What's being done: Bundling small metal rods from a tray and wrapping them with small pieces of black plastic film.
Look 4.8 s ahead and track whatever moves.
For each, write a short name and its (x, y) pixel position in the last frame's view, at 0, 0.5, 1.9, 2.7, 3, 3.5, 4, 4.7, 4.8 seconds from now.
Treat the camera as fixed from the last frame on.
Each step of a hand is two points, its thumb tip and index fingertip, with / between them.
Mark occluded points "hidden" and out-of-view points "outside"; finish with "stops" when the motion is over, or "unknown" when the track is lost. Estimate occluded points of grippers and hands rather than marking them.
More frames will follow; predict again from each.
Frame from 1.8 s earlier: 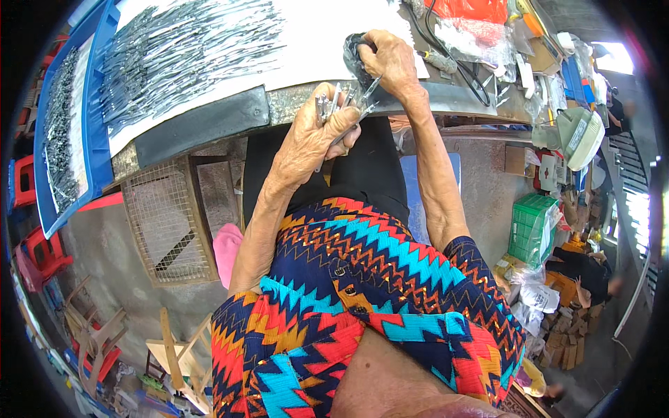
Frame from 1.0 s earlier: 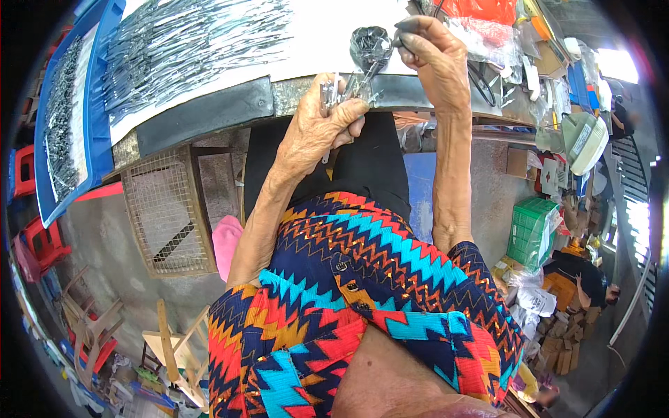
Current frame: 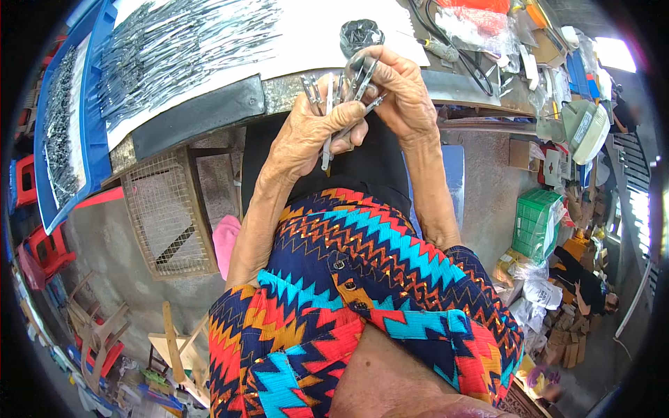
bundle of thin metal rods: (339, 101) (341, 104) (358, 127) (366, 134) (367, 137) (363, 133) (360, 134) (342, 115) (340, 115)
left hand: (365, 103)/(367, 96) (367, 108)/(371, 102) (378, 128)/(379, 128) (385, 139)/(382, 141) (385, 141)/(383, 144) (383, 135)/(376, 139) (385, 138)/(374, 138) (369, 123)/(352, 123) (368, 124)/(352, 122)
right hand: (375, 64)/(360, 56) (373, 66)/(357, 62) (383, 92)/(378, 90) (392, 106)/(388, 107) (395, 113)/(392, 116) (394, 108)/(384, 105) (387, 114)/(382, 109) (366, 34)/(365, 28) (360, 33)/(363, 27)

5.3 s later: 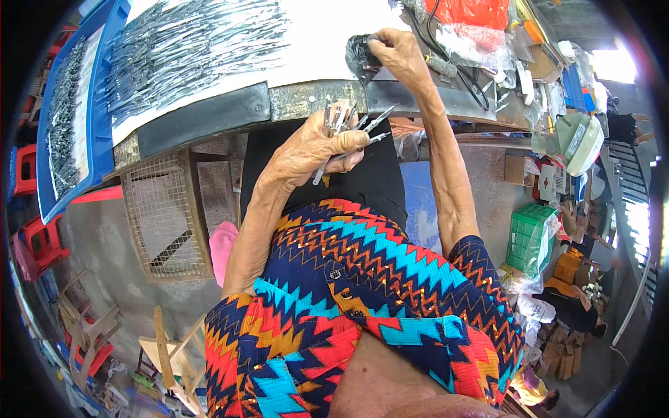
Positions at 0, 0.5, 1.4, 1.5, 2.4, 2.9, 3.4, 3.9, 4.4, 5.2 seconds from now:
left hand: (370, 138)/(355, 131) (374, 138)/(358, 134) (369, 137)/(365, 127) (369, 137)/(366, 128) (368, 138)/(359, 139) (371, 142)/(359, 146) (363, 132)/(351, 134) (356, 132)/(344, 134) (359, 131)/(346, 132) (359, 124)/(351, 129)
right hand: (370, 43)/(373, 44) (383, 44)/(378, 34) (366, 84)/(353, 78) (366, 84)/(352, 79) (364, 88)/(354, 86) (360, 108)/(352, 105) (366, 46)/(368, 41) (366, 48)/(373, 47) (380, 41)/(375, 42) (358, 57)/(349, 46)

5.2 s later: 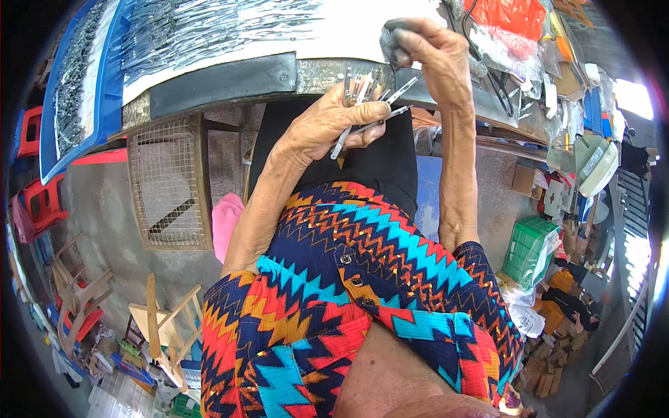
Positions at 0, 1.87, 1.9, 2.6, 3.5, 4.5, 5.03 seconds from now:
bundle of thin metal rods: (363, 99) (366, 95) (366, 95) (369, 97) (366, 93) (369, 88) (370, 87)
left hand: (391, 108)/(380, 112) (386, 104)/(372, 107) (387, 105)/(372, 108) (385, 104)/(370, 114) (383, 102)/(368, 111) (393, 96)/(381, 96) (390, 95)/(376, 99)
right hand: (397, 41)/(388, 29) (380, 70)/(381, 67) (379, 72)/(381, 68) (408, 33)/(407, 29) (412, 32)/(408, 32) (397, 101)/(395, 86) (406, 51)/(402, 40)

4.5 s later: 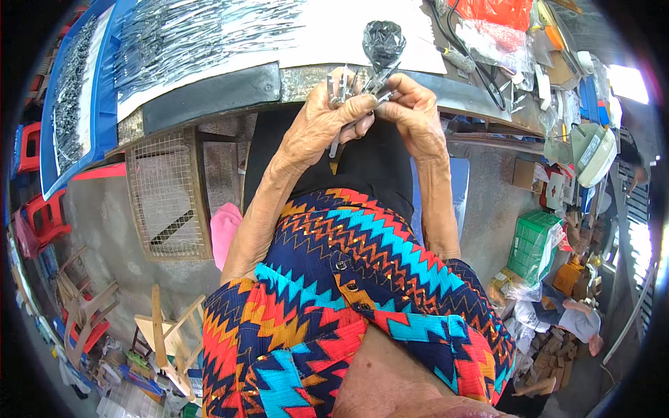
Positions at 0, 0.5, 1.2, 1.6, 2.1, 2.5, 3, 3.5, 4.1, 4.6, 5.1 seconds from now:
bundle of thin metal rods: (350, 92) (352, 91) (354, 93) (354, 93) (353, 94) (356, 100) (358, 102) (365, 107) (364, 112) (371, 117) (371, 112)
left hand: (374, 98)/(363, 99) (373, 98)/(360, 103) (374, 101)/(361, 104) (375, 102)/(361, 105) (376, 103)/(361, 107) (377, 106)/(362, 108) (370, 111)/(350, 110) (376, 118)/(358, 118) (374, 121)/(354, 121) (382, 127)/(369, 127) (380, 124)/(362, 122)
right hand: (381, 102)/(378, 87) (382, 52)/(377, 41) (358, 67)/(354, 57) (360, 68)/(356, 57) (361, 69)/(355, 60) (365, 77)/(360, 67) (370, 85)/(365, 70) (375, 87)/(373, 63) (376, 96)/(374, 74) (382, 99)/(380, 78) (385, 103)/(383, 88)

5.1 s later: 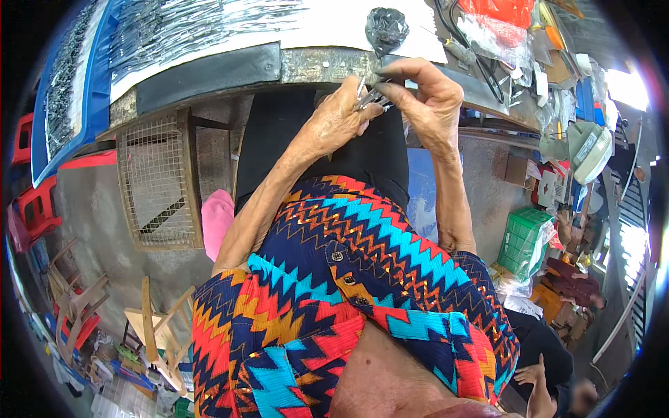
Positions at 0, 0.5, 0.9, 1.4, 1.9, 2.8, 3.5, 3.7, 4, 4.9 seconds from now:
bundle of thin metal rods: (369, 97) (369, 95) (354, 84) (354, 78) (361, 82) (343, 74) outside outside (343, 1) outside
single thin metal rod: hidden hidden hidden hidden hidden (371, 22) (433, 72) (432, 92) (428, 93) (434, 118)
left hand: (378, 109)/(360, 107) (384, 105)/(370, 104) (375, 89)/(362, 92) (379, 84)/(365, 89) (379, 92)/(368, 89) (359, 68)/(366, 72) outside outside (362, 11)/(358, 4) outside
right hand: (385, 86)/(384, 71) (398, 68)/(392, 54) (402, 27)/(398, 16) (379, 53)/(372, 41) (369, 68)/(368, 59) outside (457, 58)/(449, 50) (458, 73)/(448, 66) (453, 76)/(445, 72) (457, 98)/(446, 92)

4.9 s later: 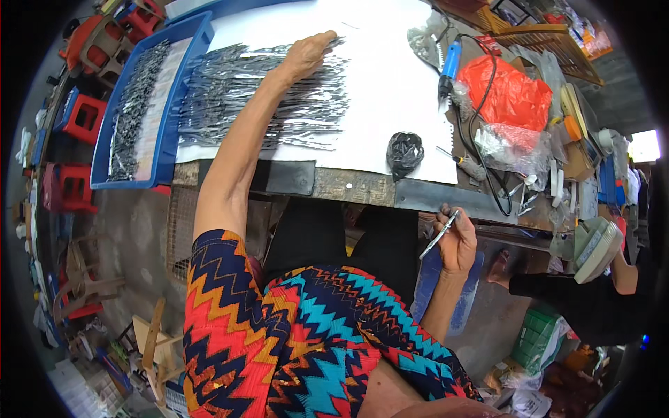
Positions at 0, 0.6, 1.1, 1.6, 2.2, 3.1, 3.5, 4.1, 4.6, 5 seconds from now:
bundle of thin metal rods: (327, 45) (325, 61) hidden hidden hidden hidden hidden hidden hidden hidden
single thin metal rod: (439, 235) (424, 237) (409, 225) (381, 194) (379, 194) (365, 189) (375, 190) (378, 197) (381, 190) (385, 190)
left hand: (329, 50)/(334, 43) (328, 75)/(328, 56) (326, 68)/(325, 52) (382, 181)/(385, 167) (384, 193)/(384, 185) (368, 187)/(369, 179) (379, 189)/(381, 181) stops
right hand: (462, 217)/(454, 211) (448, 215)/(440, 210) (441, 205)/(434, 201) (406, 185)/(404, 183) (416, 151)/(414, 145) (409, 148)/(410, 141) (414, 157)/(413, 153) (408, 180)/(406, 173) (402, 179)/(399, 173) (401, 179)/(398, 175)

